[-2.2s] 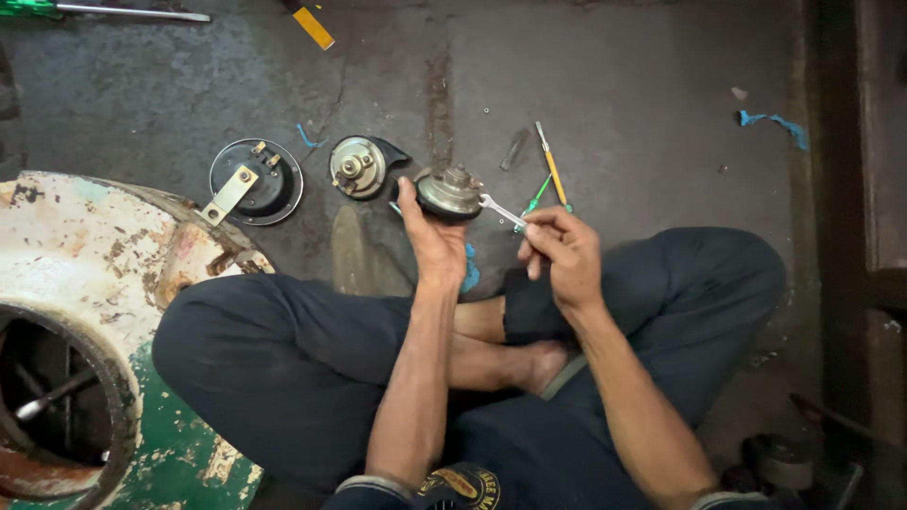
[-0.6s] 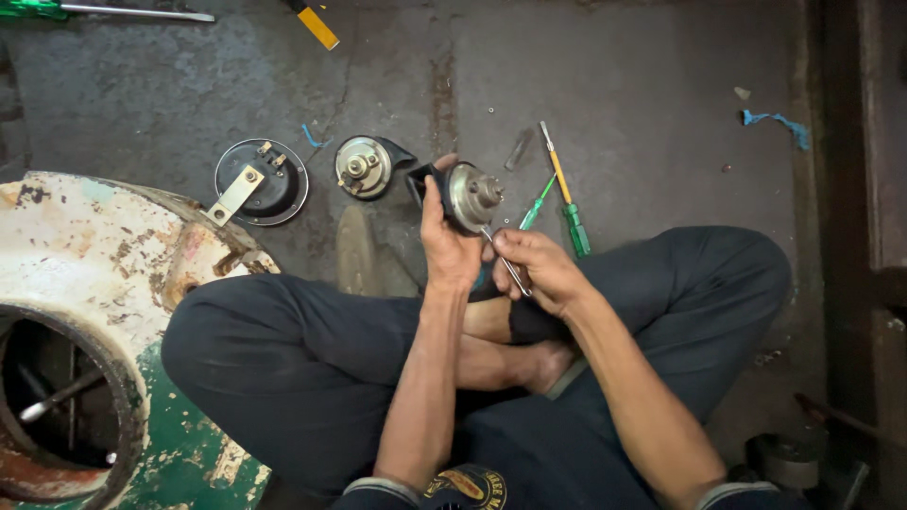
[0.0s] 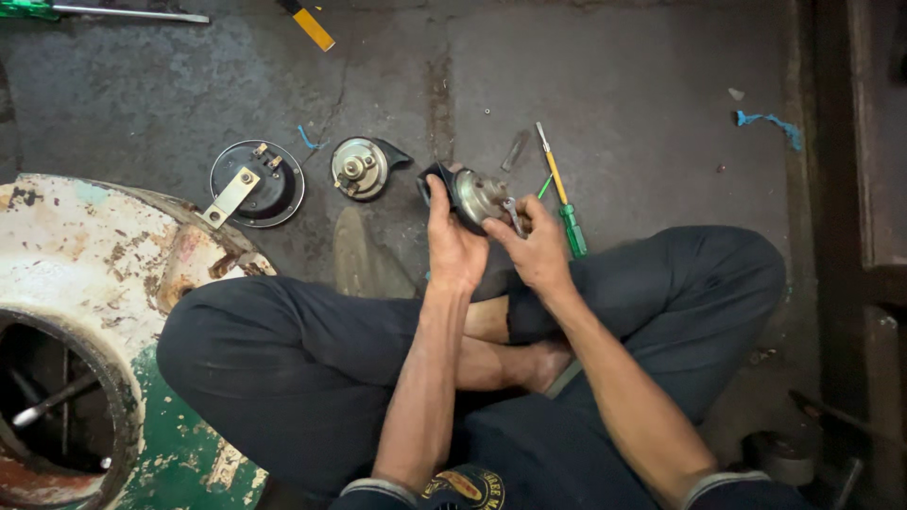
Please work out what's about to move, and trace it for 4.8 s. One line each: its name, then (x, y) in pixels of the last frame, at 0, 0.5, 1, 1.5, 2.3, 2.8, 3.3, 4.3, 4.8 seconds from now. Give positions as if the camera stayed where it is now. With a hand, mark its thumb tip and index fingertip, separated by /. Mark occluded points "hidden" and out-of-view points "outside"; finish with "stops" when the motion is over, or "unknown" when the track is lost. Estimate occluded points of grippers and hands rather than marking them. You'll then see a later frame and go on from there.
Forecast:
silver metal horn housing: (482, 200) (482, 200) (485, 201) (487, 201) (489, 200) (480, 198) (486, 199) (503, 198) (495, 216)
black plastic horn trumpet: (445, 191) (446, 192) (449, 191) (452, 191) (454, 191) (445, 190) (448, 193) (471, 194) (468, 200)
small silver wrench: (516, 220) (512, 218) (512, 220) (515, 222) (515, 224) (517, 240) (506, 261) (504, 262) (511, 255)
left hand: (428, 180)/(460, 169) (430, 181)/(462, 173) (436, 182)/(465, 173) (442, 180)/(468, 172) (443, 182)/(464, 169) (426, 182)/(455, 167) (425, 183)/(459, 164) (456, 185)/(482, 165) (453, 177)/(493, 181)
right hand: (490, 225)/(508, 221) (497, 228)/(507, 218) (500, 226)/(507, 219) (501, 229)/(503, 219) (503, 226)/(507, 225) (511, 234)/(501, 248) (509, 238)/(498, 256) (509, 234)/(500, 250) (499, 252)/(496, 264)

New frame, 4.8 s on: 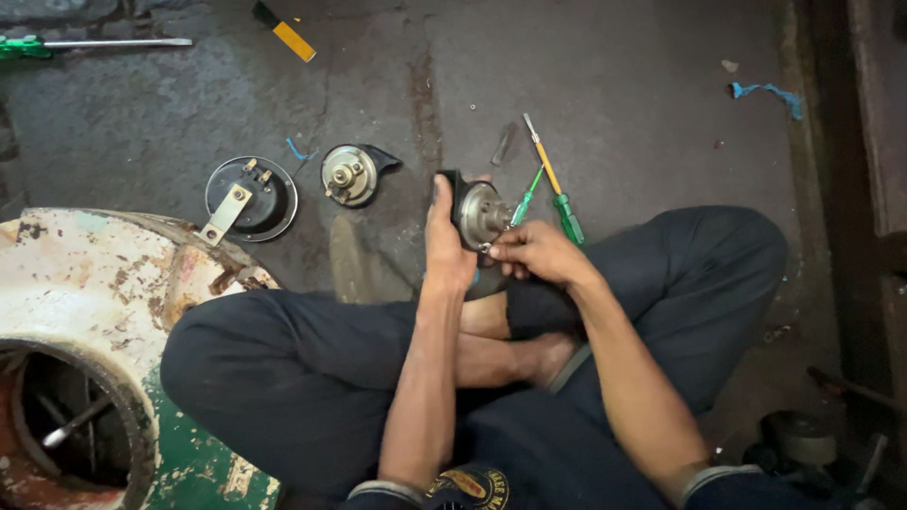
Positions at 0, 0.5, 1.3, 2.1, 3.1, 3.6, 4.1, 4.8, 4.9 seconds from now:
silver metal horn housing: (482, 215) (469, 203) (471, 206) (474, 203) (469, 204) (452, 205) (439, 204) (464, 216) (465, 217)
black plastic horn trumpet: (453, 201) (434, 197) (443, 201) (442, 197) (438, 196) (424, 202) (410, 201) (442, 206) (440, 205)
small silver wrench: (503, 252) (503, 236) (511, 232) (513, 229) (509, 228) (515, 230) (526, 215) (504, 217) (503, 217)
left hand: (436, 179)/(477, 180) (408, 185)/(436, 173) (417, 187)/(444, 180) (413, 181)/(447, 174) (409, 183)/(443, 176) (392, 187)/(425, 178) (378, 186)/(409, 177) (424, 174)/(446, 177) (420, 175)/(444, 178)
right hand: (490, 250)/(489, 262) (484, 239)/(489, 249) (484, 234)/(491, 235) (489, 234)/(496, 223) (492, 235)/(492, 223) (505, 212)/(497, 216) (525, 193)/(513, 187) (473, 221)/(477, 210) (477, 218)/(482, 205)

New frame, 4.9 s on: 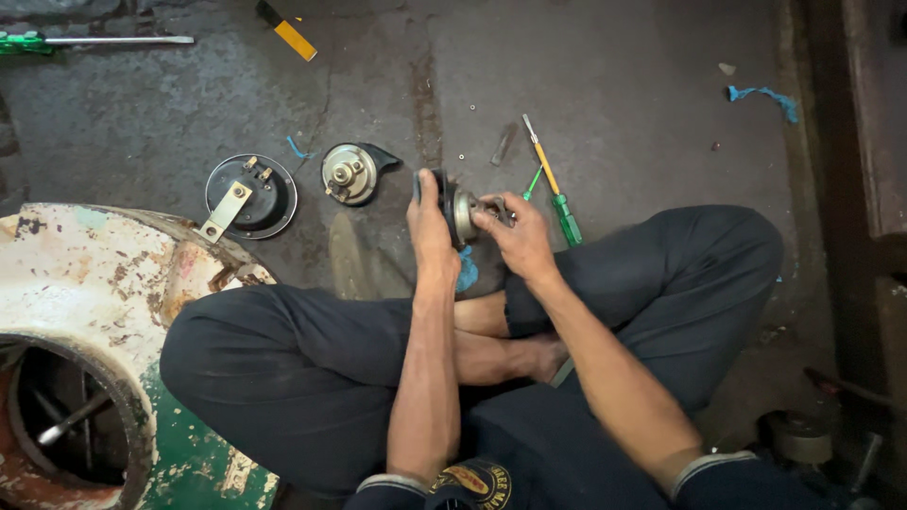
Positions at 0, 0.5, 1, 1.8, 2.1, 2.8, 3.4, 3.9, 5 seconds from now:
silver metal horn housing: (468, 215) (499, 186) (520, 178) (596, 162) (625, 161) (627, 156) (590, 157) stops
black plastic horn trumpet: (442, 204) (439, 207) (458, 199) (477, 204) (491, 194) (409, 172) (385, 102) (353, 110) (380, 109)
small silver wrench: (506, 215) (524, 225) (526, 220) (586, 219) (623, 212) (622, 206) (594, 204) stops
thin silver diaphragm disc: hidden (456, 213) (474, 212) (500, 212) (506, 218) (499, 208) stops
left hand: (422, 174)/(446, 177) (413, 176)/(441, 178) (442, 179)/(448, 171) (485, 165)/(451, 173) (511, 167)/(474, 164) (368, 142)/(407, 137) (367, 52)/(381, 66) (341, 62)/(341, 77) (456, 177)/(451, 165)
right hand: (479, 216)/(484, 203) (528, 185)/(516, 192) (540, 187)/(526, 184) (623, 174)/(601, 168) (653, 172)/(631, 168) (648, 168)/(627, 166) (618, 168)/(598, 173) stops

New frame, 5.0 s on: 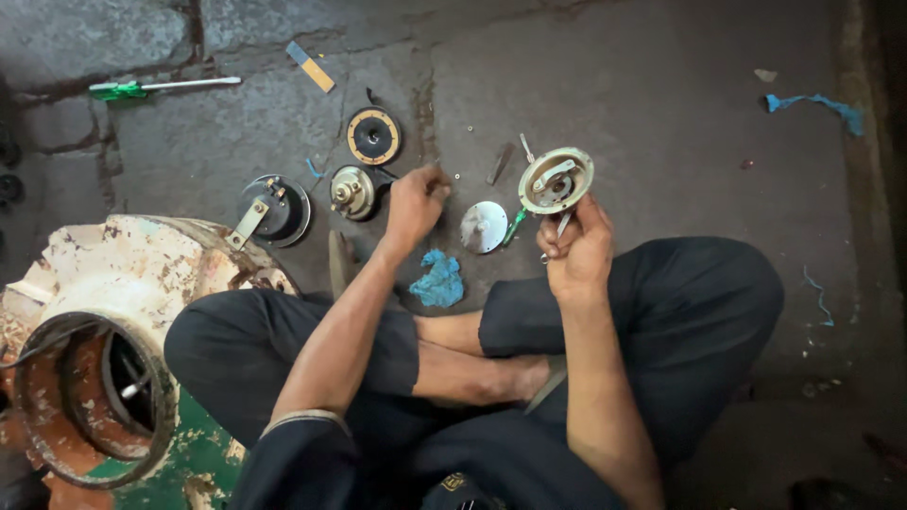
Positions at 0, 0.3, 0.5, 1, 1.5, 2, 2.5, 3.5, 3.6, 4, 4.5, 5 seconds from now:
silver metal horn housing: (556, 180) (566, 173) (555, 179) (556, 174) (551, 174) (549, 169) (544, 169) (440, 217) (426, 219) (390, 204) (332, 214) (269, 268)
small silver wrench: (561, 228) (566, 223) (559, 227) (548, 223) (544, 221) (542, 217) (538, 216) hidden hidden hidden hidden hidden
thin silver diaphragm disc: (485, 227) (485, 227) (485, 227) (485, 227) (488, 221) (409, 237) (393, 236) stops
crumpled blue rag: (437, 279) (451, 272) (446, 266) (485, 382) (453, 379) stops
left hand: (443, 192)/(438, 181) (455, 293)/(447, 253) (442, 275)/(432, 253) (471, 397)/(483, 388) (496, 254)/(491, 210) (404, 229)/(390, 214) (462, 283)/(466, 266) (411, 201)/(444, 183) (392, 200)/(430, 178) (356, 187)/(397, 161) (276, 186)/(332, 169) (203, 249)/(256, 223)
right hand: (584, 192)/(564, 195) (591, 188)/(567, 190) (589, 191)/(565, 196) (582, 184)/(555, 187) (579, 183)/(555, 190) (576, 181)/(550, 185) (572, 181)/(550, 187) (454, 226)/(452, 218) (442, 218)/(439, 210) (480, 184)/(478, 189) (513, 162)/(497, 139) (485, 173)/(481, 160)

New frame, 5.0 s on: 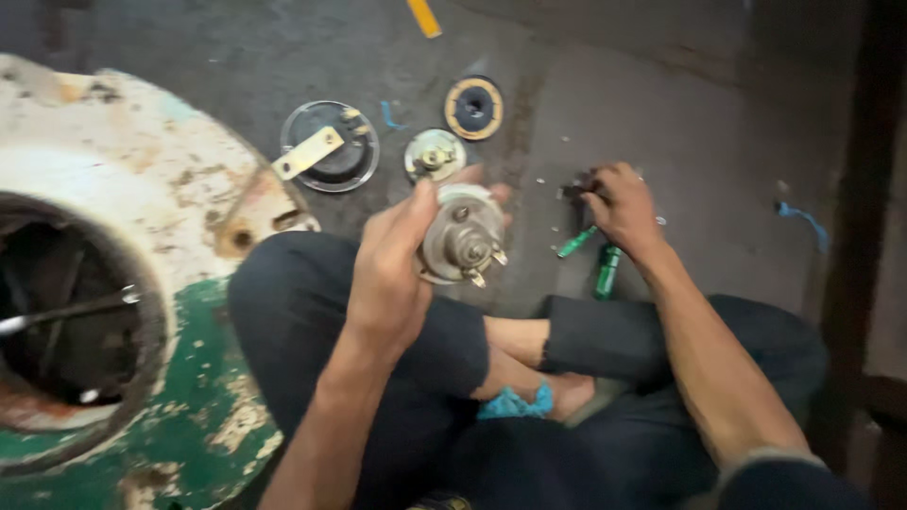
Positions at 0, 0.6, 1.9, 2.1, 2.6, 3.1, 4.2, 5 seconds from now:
silver metal horn housing: (462, 235) (282, 343) (332, 320) (328, 320) stops
small grey sandpaper strip: (578, 188) (448, 295) hidden hidden hidden (378, 291) hidden hidden
left hand: (416, 184)/(474, 173) (223, 362)/(197, 316) (360, 317)/(307, 293) (358, 314)/(304, 291) (357, 309)/(302, 286) (363, 309)/(297, 288) (358, 307)/(303, 285) (352, 305)/(297, 284)
right hand: (585, 195)/(591, 182) (445, 288)/(439, 270) (368, 298)/(387, 300) (363, 293)/(382, 301) (364, 289)/(382, 298) (379, 301)/(389, 283) (367, 283)/(374, 284) (362, 279)/(369, 280)

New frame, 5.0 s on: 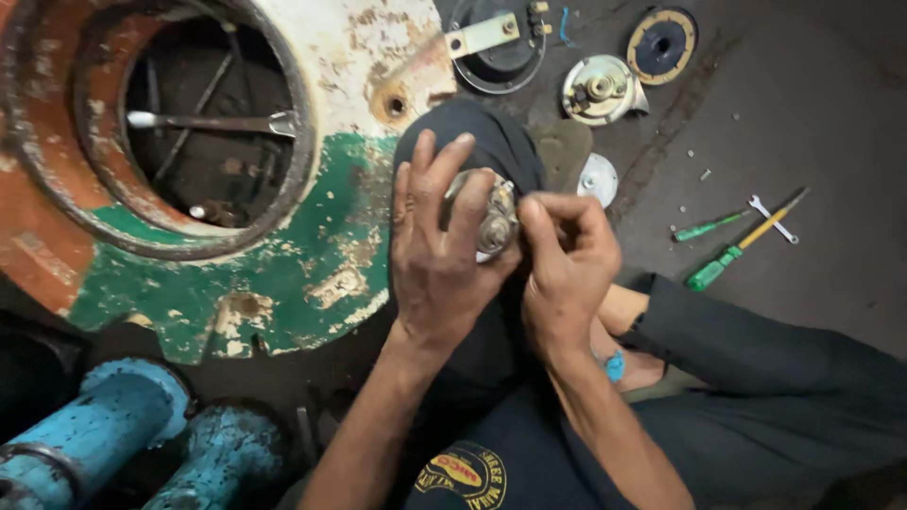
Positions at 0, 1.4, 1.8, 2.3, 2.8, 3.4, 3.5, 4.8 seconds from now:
small grey sandpaper strip: hidden hidden hidden hidden (517, 198) (573, 255) (575, 256) (552, 216)
left hand: (514, 216)/(486, 170) (518, 217)/(490, 169) (515, 220)/(488, 170) (516, 220)/(489, 168) (520, 218)/(485, 166) (512, 247)/(483, 188) (512, 246)/(484, 188) (510, 213)/(475, 159)
right hand: (531, 194)/(536, 198) (531, 197)/(535, 201) (528, 199)/(534, 201) (529, 197)/(533, 200) (534, 212)/(537, 217) (592, 219)/(587, 216) (594, 219)/(588, 215) (570, 225)/(560, 208)

